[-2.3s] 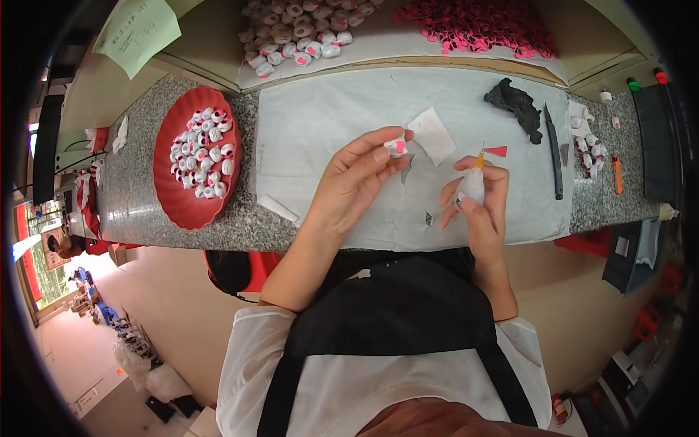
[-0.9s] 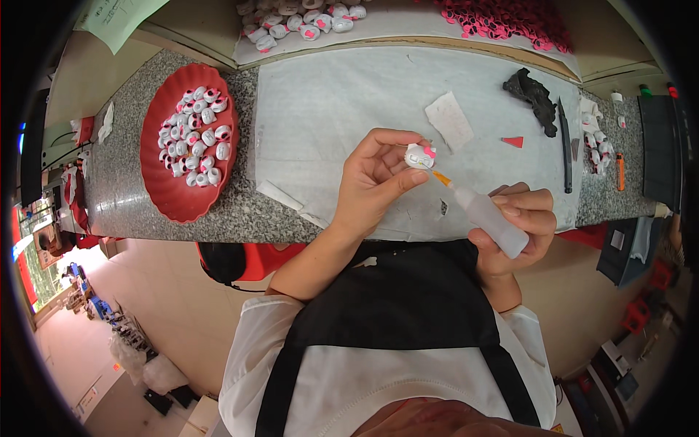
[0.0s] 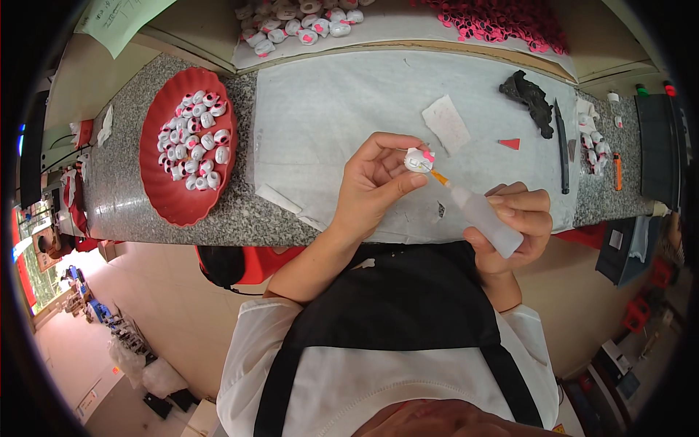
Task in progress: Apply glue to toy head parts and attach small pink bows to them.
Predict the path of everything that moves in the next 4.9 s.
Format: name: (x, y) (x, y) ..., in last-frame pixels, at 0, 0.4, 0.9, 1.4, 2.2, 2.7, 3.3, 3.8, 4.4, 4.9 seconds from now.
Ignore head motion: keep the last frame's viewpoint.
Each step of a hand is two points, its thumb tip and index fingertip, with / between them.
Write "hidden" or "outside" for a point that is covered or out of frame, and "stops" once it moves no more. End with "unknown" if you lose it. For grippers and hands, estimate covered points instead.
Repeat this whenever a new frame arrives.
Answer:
glue bottle with orange nozzle: (486, 219) (478, 223) (515, 198) (434, 2) (521, 118) (473, 172) (474, 174) (467, 181) (469, 182) (464, 179)
white toy cat head: (418, 160) (416, 163) (408, 151) (393, 155) (390, 155) (418, 161) (424, 165) (431, 177) (433, 175) (425, 173)
pink bow-shaped toy glasses: hidden hidden hidden hidden (464, 108) (422, 171) (427, 169) (433, 184) stops
left hand: (424, 181)/(416, 145) (424, 182)/(417, 149) (415, 172)/(403, 138) (416, 171)/(404, 136) (411, 166)/(398, 131) (416, 171)/(418, 146) (422, 179)/(424, 151) (422, 187)/(428, 161) stops
right hand: (459, 240)/(503, 210) (453, 241)/(496, 215) (490, 204)/(527, 185) (430, 11)/outside (479, 114)/(482, 110) (439, 173)/(442, 167) (439, 173)/(447, 160) (430, 192)/(433, 161) (436, 187)/(436, 159) (434, 184)/(433, 160)

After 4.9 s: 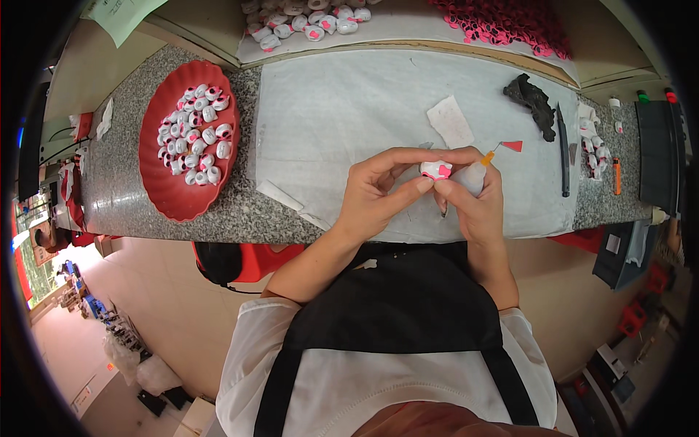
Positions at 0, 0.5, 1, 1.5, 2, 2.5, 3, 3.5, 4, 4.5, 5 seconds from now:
glue bottle with orange nozzle: (470, 178) (472, 172) (486, 174) (495, 169) (475, 182) (477, 174) (487, 165) (528, 189) (485, 221) stops
white toy cat head: (436, 169) (439, 162) (426, 184) hidden hidden hidden hidden (173, 178) stops
white toy cat head: hidden hidden hidden hidden hidden (388, 29) (391, 145) (412, 151) (412, 152) (413, 154) (417, 156)
left hand: (427, 185)/(435, 156) (428, 179)/(437, 152) (436, 185)/(445, 169) (215, 164)/(203, 149) (350, 38)/(353, 8) (392, 35)/(396, 24) (391, 157)/(384, 127) (413, 171)/(408, 132) unknown
right hand: (439, 183)/(439, 159) (441, 176)/(440, 153) (454, 180)/(458, 154) (460, 165)/(466, 130) (450, 174)/(451, 157) (459, 178)/(478, 151) (480, 184)/(484, 142) (520, 194)/(539, 177) (457, 242)/(503, 211) stops

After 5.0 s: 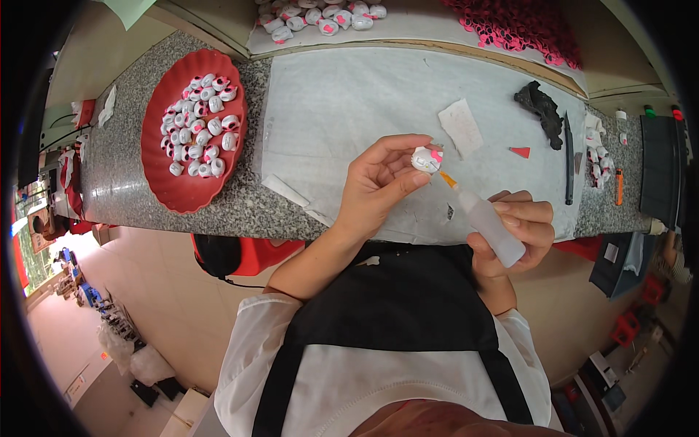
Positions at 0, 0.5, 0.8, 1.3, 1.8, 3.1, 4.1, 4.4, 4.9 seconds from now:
glue bottle with orange nozzle: (491, 228) (485, 227) (492, 223) (518, 96) (475, 17) (517, 161) (486, 181) (471, 193) (479, 190)
white toy cat head: (427, 158) (427, 163) (427, 160) (409, 151) (411, 148) (412, 147) (433, 167) (430, 169) (438, 184)
pink bow-shaped toy glasses: hidden hidden hidden hidden hidden (471, 144) (435, 174) (432, 179) (438, 194)
left hand: (426, 178)/(425, 139) (429, 180)/(432, 148) (428, 178)/(432, 146) (414, 169)/(407, 131) (417, 169)/(410, 130) (417, 166)/(409, 127) (432, 182)/(435, 153) (425, 183)/(428, 155) (428, 195)/(436, 171)
right hand: (463, 243)/(508, 220) (455, 242)/(503, 219) (465, 236)/(510, 214) (505, 102)/(515, 84) (464, 23)/(481, 16) (480, 152)/(487, 146) (447, 180)/(456, 171) (437, 191)/(448, 157) (443, 195)/(444, 170)

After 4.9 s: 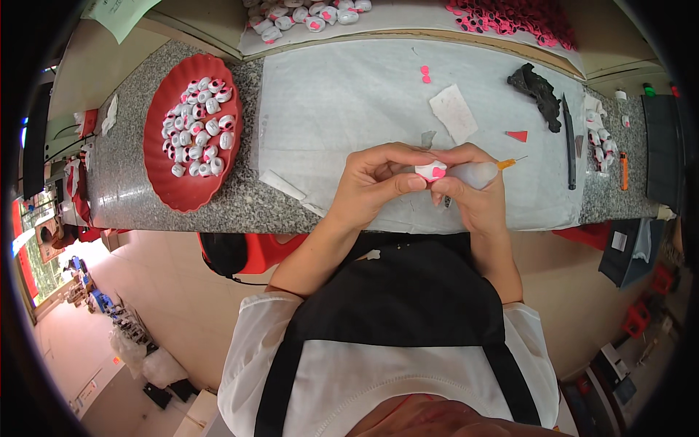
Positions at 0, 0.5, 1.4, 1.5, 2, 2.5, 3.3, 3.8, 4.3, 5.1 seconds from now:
glue bottle with orange nozzle: (474, 175) (475, 170) (471, 171) (471, 170) (484, 131) (443, 180) (485, 172) (487, 160) (484, 160) (508, 161)
white toy cat head: (430, 170) (432, 159) (424, 154) (424, 156) (404, 134) (401, 140) (437, 162) (202, 167) (183, 181) (183, 181)
pink bow-shaped toy glasses: (431, 180) (431, 168) (427, 163) (427, 164) (410, 141) hidden hidden hidden hidden hidden
small white tissue: (453, 113) (453, 113) (453, 113) (453, 113) (452, 125) (408, 130) (445, 142) (467, 151) stops
left hand: (421, 182)/(428, 157) (424, 176)/(429, 148) (418, 162)/(423, 142) (416, 162)/(421, 142) (396, 143)/(399, 122) (401, 150)/(394, 126) (432, 178)/(436, 152) (218, 150)/(202, 133) (360, 10)/outside (404, 141)/(406, 106)
right hand: (436, 181)/(437, 156) (438, 173)/(435, 145) (433, 169)/(431, 142) (433, 168)/(429, 142) (457, 128)/(459, 116) (428, 148)/(427, 142) (448, 172)/(449, 147) (464, 156)/(473, 123) (469, 165)/(476, 143) (505, 173)/(508, 129)

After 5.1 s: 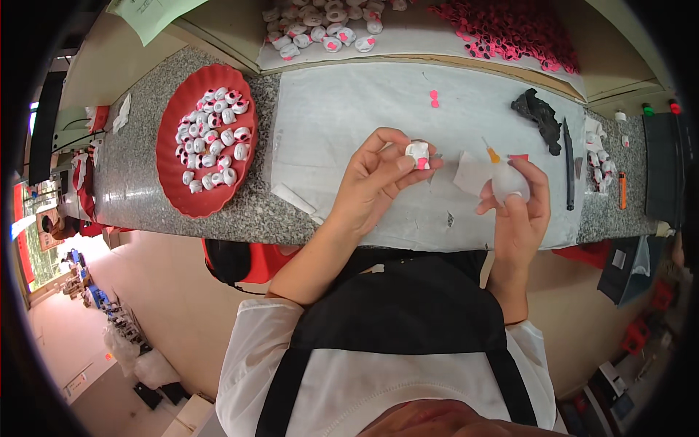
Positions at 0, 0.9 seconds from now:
glue bottle with orange nozzle: (508, 184) (496, 224)
left hand: (411, 164)/(414, 131) (422, 182)/(417, 148)
right hand: (505, 195)/(508, 154) (470, 244)/(519, 218)

